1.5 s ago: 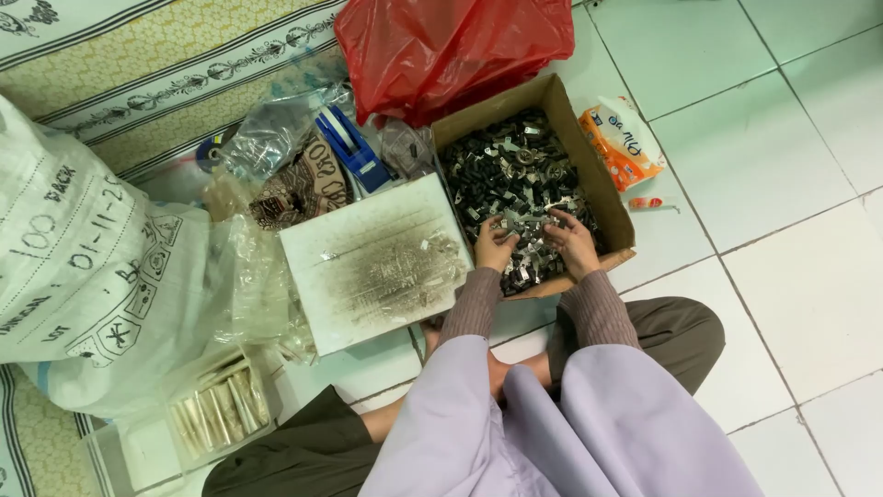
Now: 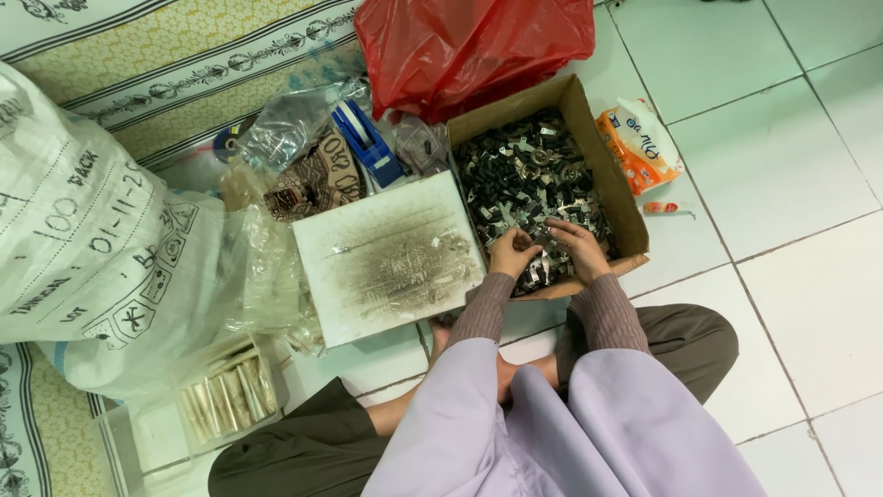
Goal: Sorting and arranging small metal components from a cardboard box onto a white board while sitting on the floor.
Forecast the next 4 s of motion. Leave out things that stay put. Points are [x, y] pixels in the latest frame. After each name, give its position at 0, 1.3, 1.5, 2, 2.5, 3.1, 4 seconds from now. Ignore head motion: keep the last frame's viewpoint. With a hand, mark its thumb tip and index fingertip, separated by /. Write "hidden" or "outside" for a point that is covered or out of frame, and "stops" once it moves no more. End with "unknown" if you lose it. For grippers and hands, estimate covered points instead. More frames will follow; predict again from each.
small silver metal clip: hidden [433, 264] [424, 247] [413, 248] [418, 243] stops
left hand: [539, 248]/[529, 243] [438, 278]/[422, 255] [431, 283]/[411, 261] [427, 278]/[412, 253] [453, 266]/[446, 246] [511, 293]/[505, 266] [520, 263]/[519, 259]
right hand: [549, 228]/[545, 219] [444, 263]/[446, 263] [438, 245]/[434, 239] [435, 251]/[426, 235] [492, 245]/[493, 240] [521, 284]/[520, 259] [537, 261]/[536, 246]

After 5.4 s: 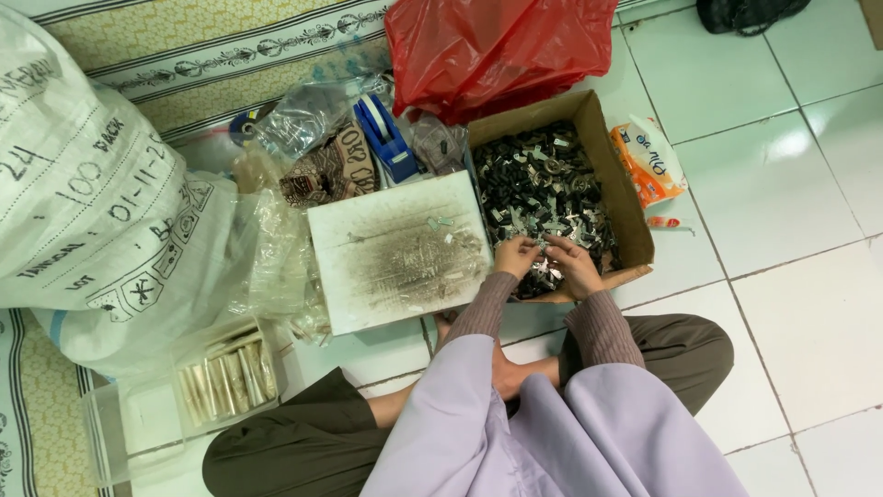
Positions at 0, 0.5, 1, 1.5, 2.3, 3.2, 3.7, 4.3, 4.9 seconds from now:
small silver metal clip: hidden hidden hidden hidden [539, 244] [428, 235] [426, 231] [429, 228] [432, 223]
left hand: [540, 247]/[534, 244] [541, 247]/[538, 246] [543, 244]/[529, 245] [537, 247]/[536, 245] [540, 249]/[537, 245] [424, 239]/[417, 239] [424, 237]/[416, 231] [424, 240]/[411, 225] [437, 224]/[422, 207]
right hand: [545, 249]/[544, 240] [548, 246]/[546, 242] [553, 244]/[552, 239] [565, 236]/[562, 236] [540, 242]/[540, 239] [448, 236]/[445, 224] [456, 230]/[455, 214] [452, 228]/[448, 220] [511, 209]/[511, 196]

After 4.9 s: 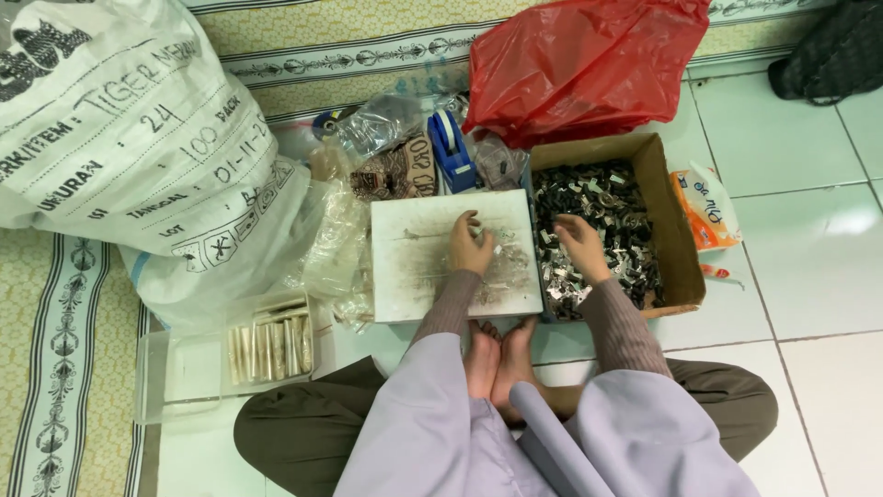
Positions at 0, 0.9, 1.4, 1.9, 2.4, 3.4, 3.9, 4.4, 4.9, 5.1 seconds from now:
small silver metal clip: hidden hidden hidden hidden hidden hidden [592, 257] [592, 257] [449, 239] [435, 242]
left hand: [485, 230]/[473, 212] [561, 291]/[560, 282] [560, 293]/[560, 300] [565, 288]/[565, 295] [582, 252]/[574, 247] [588, 252]/[580, 249] [595, 260]/[595, 245] [593, 255]/[587, 253] [454, 237]/[447, 241] [439, 242]/[429, 244]
right hand: [557, 227]/[559, 215] [572, 289]/[579, 275] [568, 291]/[575, 280] [574, 290]/[573, 285] [610, 254]/[606, 251] [604, 255]/[606, 245] [613, 249]/[610, 250] [609, 253]/[608, 249] [532, 251]/[529, 247] [479, 263]/[478, 249]

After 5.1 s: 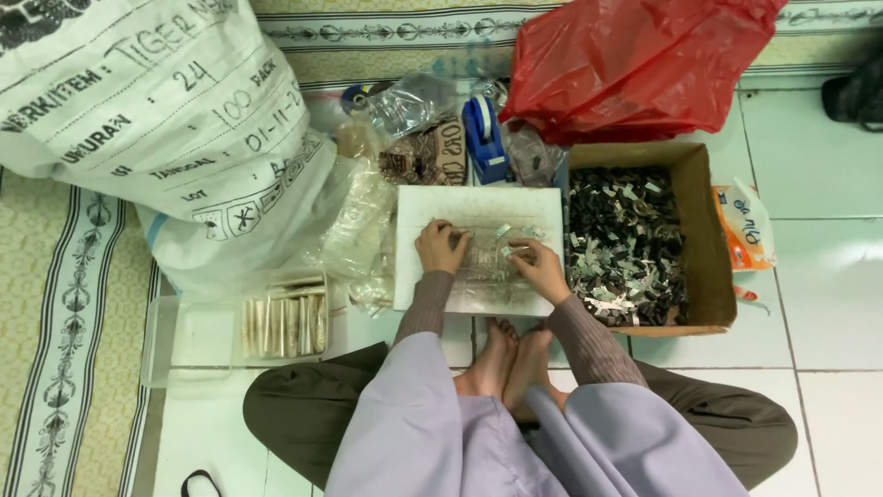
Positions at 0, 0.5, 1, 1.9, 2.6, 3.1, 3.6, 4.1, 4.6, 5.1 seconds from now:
left hand: [468, 232]/[457, 234] [461, 231]/[458, 224] [467, 235]/[456, 221] [469, 231]/[454, 209] [598, 293]/[595, 275] [579, 307]/[577, 291] [585, 301]/[583, 297] [622, 260]/[616, 262] [609, 267]/[605, 262] [614, 273]/[610, 268]
right hand: [508, 259]/[508, 245] [473, 235]/[476, 231] [511, 224]/[512, 218] [522, 242]/[524, 234] [591, 288]/[593, 287] [595, 293]/[601, 282] [602, 280]/[603, 278] [628, 273]/[626, 263] [639, 277]/[633, 263] [627, 274]/[631, 257]

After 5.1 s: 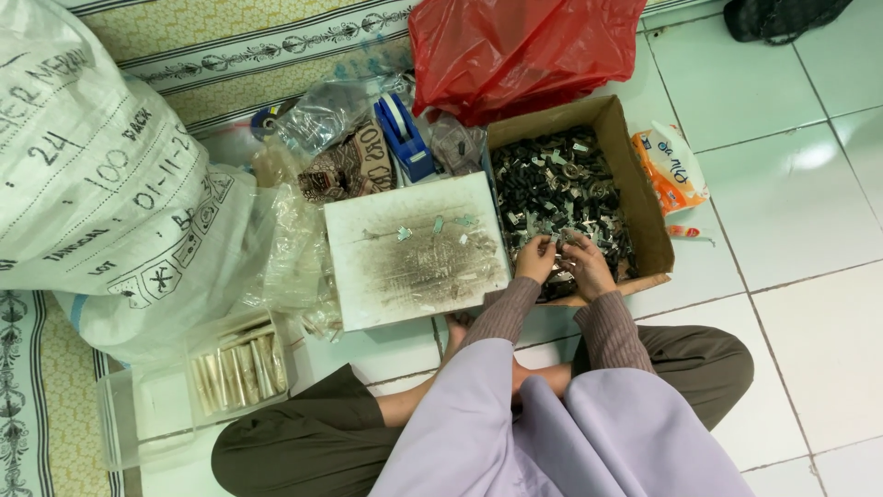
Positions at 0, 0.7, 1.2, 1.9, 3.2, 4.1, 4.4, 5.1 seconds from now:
small silver metal clip: hidden hidden hidden [564, 241] [520, 247] [454, 252] [456, 252] [459, 245]
left hand: [555, 246]/[552, 241] [553, 237]/[548, 236] [554, 236]/[551, 236] [561, 243]/[559, 236] [524, 248]/[523, 243] [453, 262]/[449, 255] [454, 262]/[451, 255] [507, 243]/[508, 230]
right hand: [563, 246]/[564, 229] [571, 235]/[566, 226] [581, 234]/[576, 234] [569, 237]/[569, 237] [582, 238]/[581, 240] [467, 256]/[466, 254] [467, 253]/[470, 251] [545, 238]/[558, 228]

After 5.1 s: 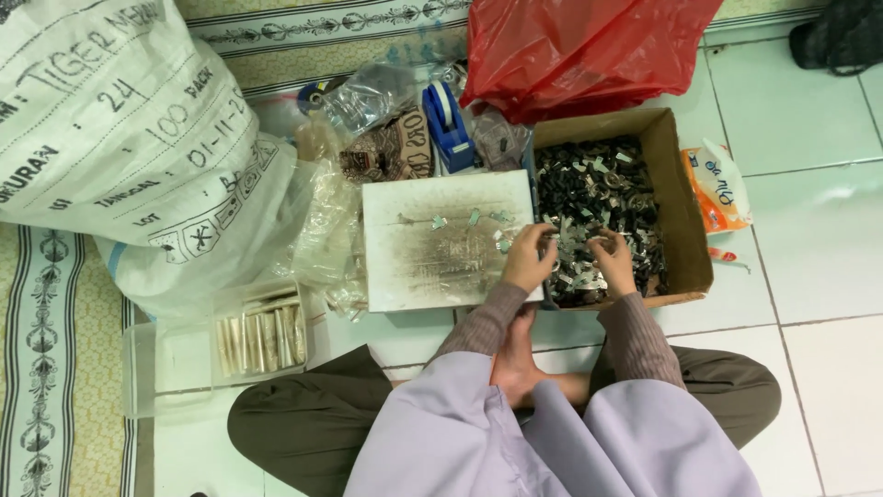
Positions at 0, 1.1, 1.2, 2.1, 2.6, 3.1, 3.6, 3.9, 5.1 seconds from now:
left hand: [553, 241]/[555, 228] [556, 272]/[556, 262] [558, 270]/[558, 260] [576, 249]/[571, 237] [569, 264]/[571, 258] [564, 271]/[562, 273] [593, 239]/[581, 237] stops
right hand: [589, 240]/[601, 232] [573, 267]/[573, 263] [570, 269]/[568, 266] [593, 239]/[597, 232] [616, 237]/[621, 232] [611, 241]/[614, 234] [606, 238]/[611, 230] [606, 238]/[610, 231] [593, 236]/[592, 233]

